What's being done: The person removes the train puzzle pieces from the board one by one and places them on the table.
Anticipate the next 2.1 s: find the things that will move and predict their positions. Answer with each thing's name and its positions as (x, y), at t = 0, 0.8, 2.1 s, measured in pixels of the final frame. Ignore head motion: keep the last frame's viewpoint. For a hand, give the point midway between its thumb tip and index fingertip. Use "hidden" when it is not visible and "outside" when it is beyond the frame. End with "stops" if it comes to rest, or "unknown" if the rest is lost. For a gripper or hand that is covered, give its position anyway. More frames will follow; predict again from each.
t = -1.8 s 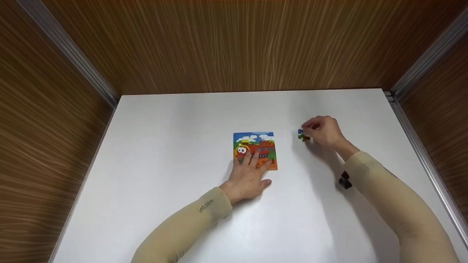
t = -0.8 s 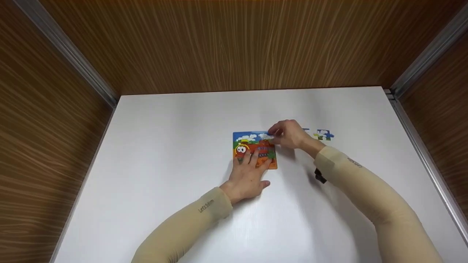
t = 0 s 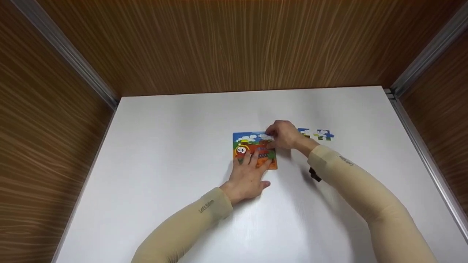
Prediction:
right hand: (270, 139) (269, 138) (275, 129)

